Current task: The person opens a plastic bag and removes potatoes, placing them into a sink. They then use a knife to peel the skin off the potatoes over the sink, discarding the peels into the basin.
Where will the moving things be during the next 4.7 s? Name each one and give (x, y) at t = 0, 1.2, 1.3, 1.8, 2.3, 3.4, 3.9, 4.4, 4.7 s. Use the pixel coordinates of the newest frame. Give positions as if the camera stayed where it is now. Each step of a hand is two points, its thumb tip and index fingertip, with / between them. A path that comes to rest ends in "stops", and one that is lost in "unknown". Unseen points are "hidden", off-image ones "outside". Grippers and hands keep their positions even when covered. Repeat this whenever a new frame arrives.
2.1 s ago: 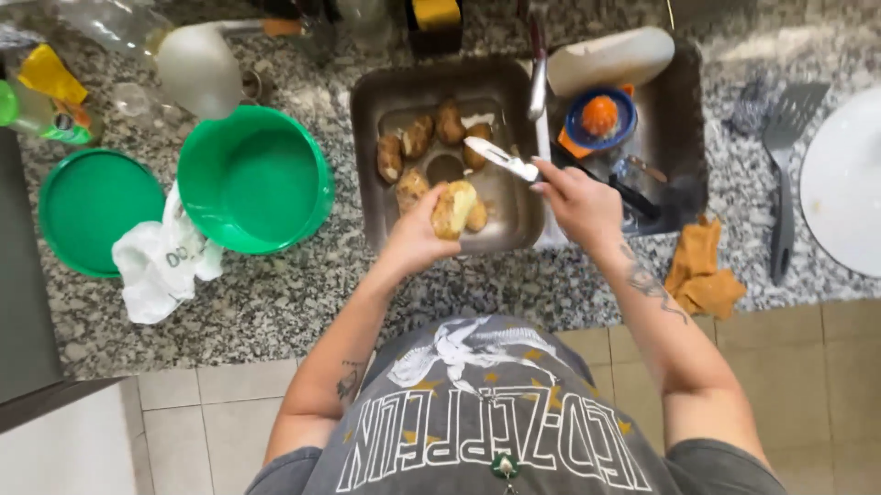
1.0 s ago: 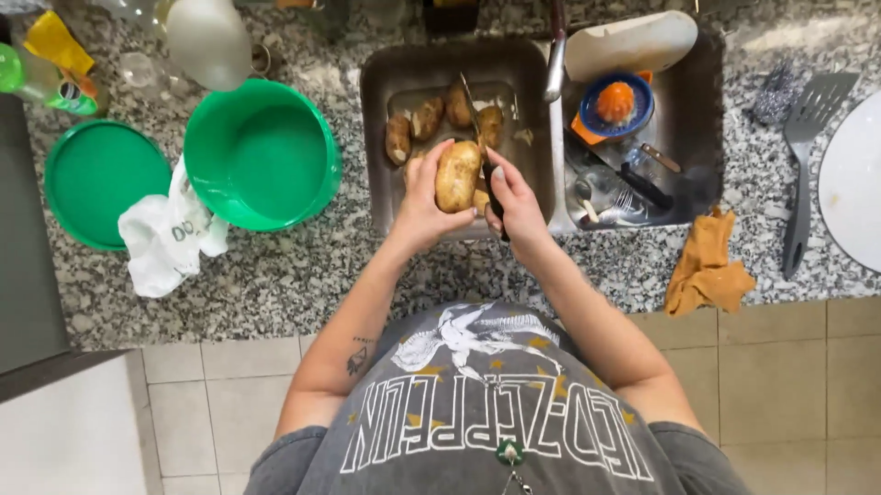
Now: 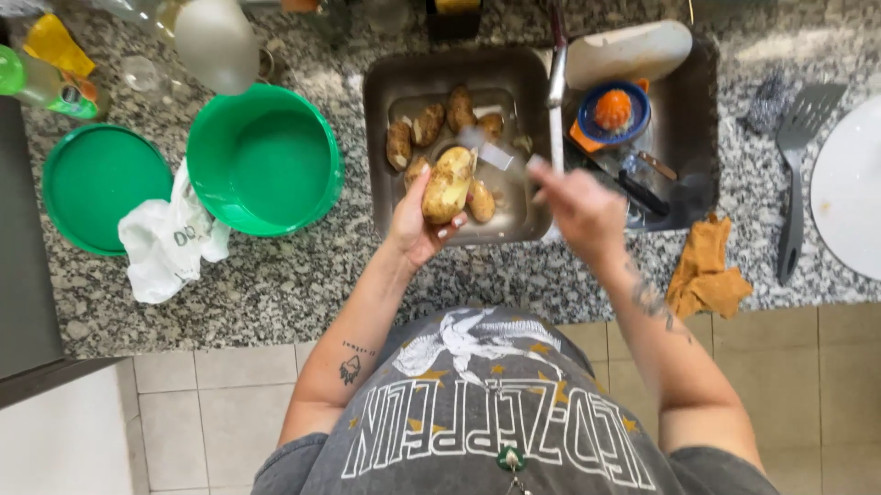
black-handled kitchen knife: (512, 165) (484, 184) (522, 145) (528, 148) (479, 212) (474, 198) (474, 189) (489, 179) (475, 211)
right hand: (540, 189)/(527, 171) (516, 201)/(502, 183) (545, 170)/(534, 150) (551, 177)/(542, 150) (508, 223)/(493, 204) (508, 216)/(492, 197) (509, 209)/(494, 191) (518, 201)/(503, 177) (499, 227)/(488, 203)

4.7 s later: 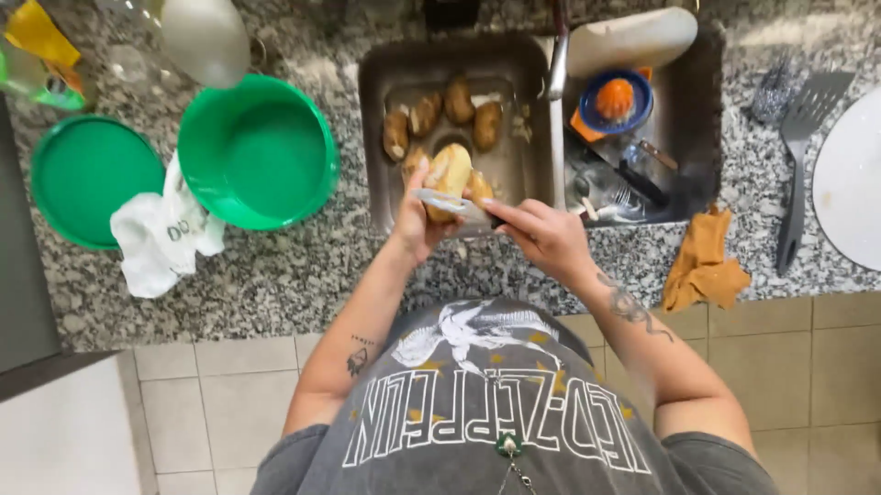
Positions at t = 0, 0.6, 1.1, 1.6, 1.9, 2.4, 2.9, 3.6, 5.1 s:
black-handled kitchen knife: (475, 213) (469, 216) (505, 157) (508, 158) (517, 154) (487, 207) (508, 175) (533, 158) (501, 188)
large partly peeled potato: (446, 182) (453, 186) (449, 188) (454, 191) (456, 193) (463, 181) (456, 190) (456, 181) (458, 195)
left hand: (424, 160)/(460, 175) (426, 170)/(462, 188) (425, 170)/(460, 183) (429, 173)/(460, 190) (433, 174)/(461, 196) (479, 214)/(460, 182) (471, 221)/(456, 183) (463, 222)/(458, 177) (462, 221)/(459, 181)
right hand: (499, 229)/(488, 205) (498, 228)/(480, 212) (534, 187)/(521, 168) (528, 186)/(520, 163) (544, 182)/(532, 162) (513, 220)/(499, 200) (540, 200)/(525, 179) (559, 182)/(545, 160) (536, 207)/(522, 184)

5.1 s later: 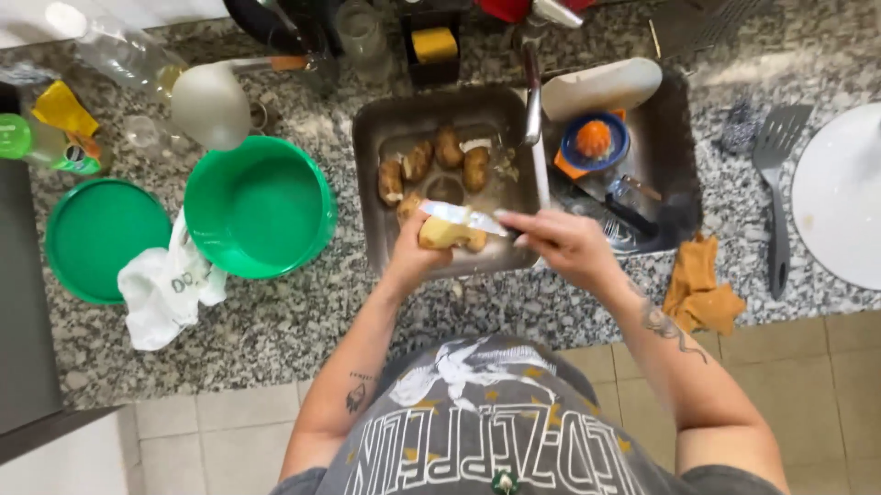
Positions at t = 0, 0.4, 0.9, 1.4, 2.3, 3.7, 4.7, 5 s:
black-handled kitchen knife: (483, 223) (505, 198) (501, 193) (496, 202) (478, 226) (485, 227) (471, 222) (492, 195)
large partly peeled potato: (445, 231) (444, 230) (449, 225) (463, 219) (452, 216) (456, 220) (450, 225) (451, 227)
left hand: (450, 256)/(444, 218) (454, 273)/(448, 221) (450, 266)/(450, 218) (467, 225)/(438, 169) (469, 257)/(452, 195) (468, 260)/(454, 204) (464, 260)/(453, 212) (462, 259)/(458, 214)
right hand: (518, 238)/(502, 218) (530, 219)/(516, 199) (542, 219)/(523, 199) (488, 209)/(481, 205) (515, 237)/(494, 223) (520, 237)/(495, 225) (509, 236)/(488, 221) (525, 212)/(507, 197)

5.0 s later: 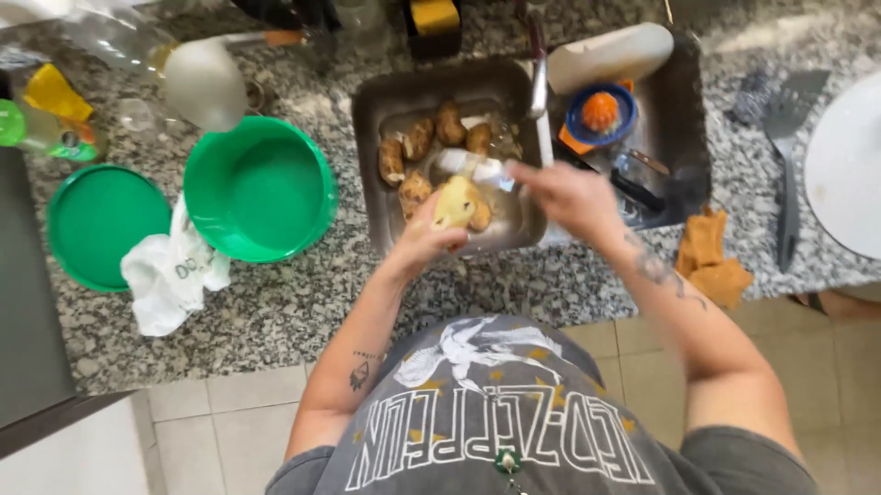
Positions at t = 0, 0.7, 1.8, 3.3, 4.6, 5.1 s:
black-handled kitchen knife: (496, 172) (489, 182) (513, 171) (497, 171) (495, 193) (486, 192)
left hand: (466, 238)/(462, 192) (472, 245)/(471, 195) (473, 228)/(457, 187) (473, 220)/(452, 181) (482, 236)/(459, 183) (473, 220)/(451, 192)
right hand: (530, 188)/(511, 173) (528, 203)/(511, 184) (538, 195)/(523, 177) (525, 195)/(506, 175) (528, 210)/(510, 189) (521, 211)/(498, 196)

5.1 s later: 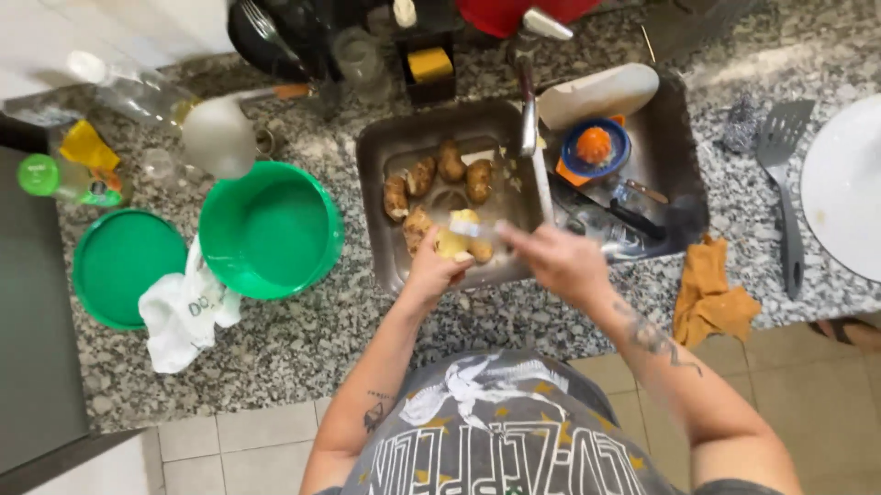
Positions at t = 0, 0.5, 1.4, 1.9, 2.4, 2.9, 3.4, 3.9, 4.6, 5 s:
black-handled kitchen knife: (487, 232) (497, 233) (493, 234) (495, 220) (511, 203) (502, 221) (492, 225) (509, 220) (508, 206) (496, 218)
left hand: (476, 259)/(456, 232) (480, 266)/(461, 225) (477, 262)/(463, 226) (467, 260)/(457, 221) (471, 265)/(460, 224) (481, 257)/(465, 230) (476, 261)/(461, 228) (475, 267)/(469, 231) (488, 269)/(475, 236) (489, 266)/(465, 228)
right hand: (522, 249)/(499, 236) (534, 245)/(510, 228) (529, 252)/(504, 235) (524, 233)/(506, 220) (541, 214)/(523, 199) (532, 234)/(511, 217) (523, 240)/(497, 222) (544, 232)/(524, 215) (535, 229)/(523, 207) (525, 242)/(514, 219)

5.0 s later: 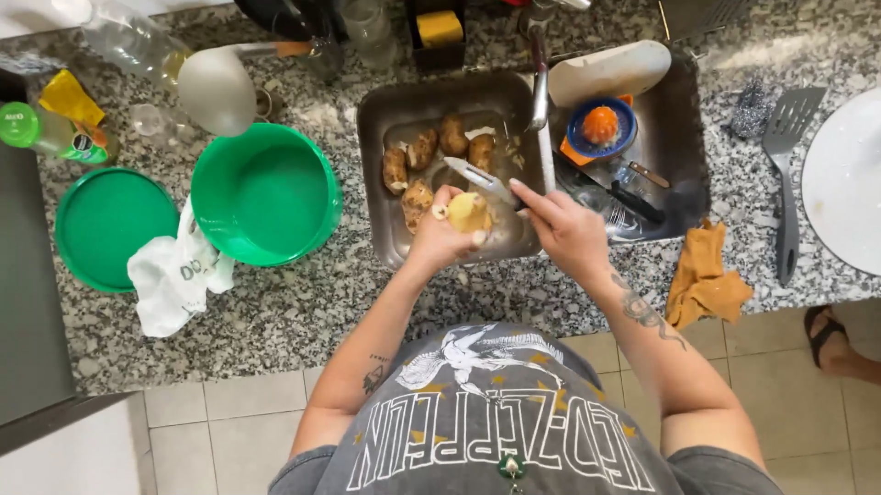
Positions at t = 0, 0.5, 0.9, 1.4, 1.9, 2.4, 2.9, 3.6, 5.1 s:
black-handled kitchen knife: (497, 187) (520, 169) (484, 207) (501, 191) (563, 174) (587, 236) (597, 225) (525, 171) (520, 181)
large partly peeled potato: (467, 213) (462, 215) (459, 218) (465, 221) (493, 202) (492, 193) (491, 184) (469, 216) (449, 216)
left hand: (487, 237)/(463, 198) (482, 239)/(459, 208) (477, 247)/(459, 217) (469, 222)/(449, 179) (447, 224)/(451, 203) (519, 222)/(521, 195) (506, 205)/(487, 181) (480, 251)/(464, 203) (441, 198)/(453, 186)
right hand: (525, 212)/(515, 188) (550, 189)/(534, 171) (522, 217)/(500, 200) (524, 214)/(512, 191) (571, 199)/(571, 172) (593, 260)/(594, 237) (607, 244)/(608, 223) (486, 217)/(512, 203) (541, 213)/(535, 186)

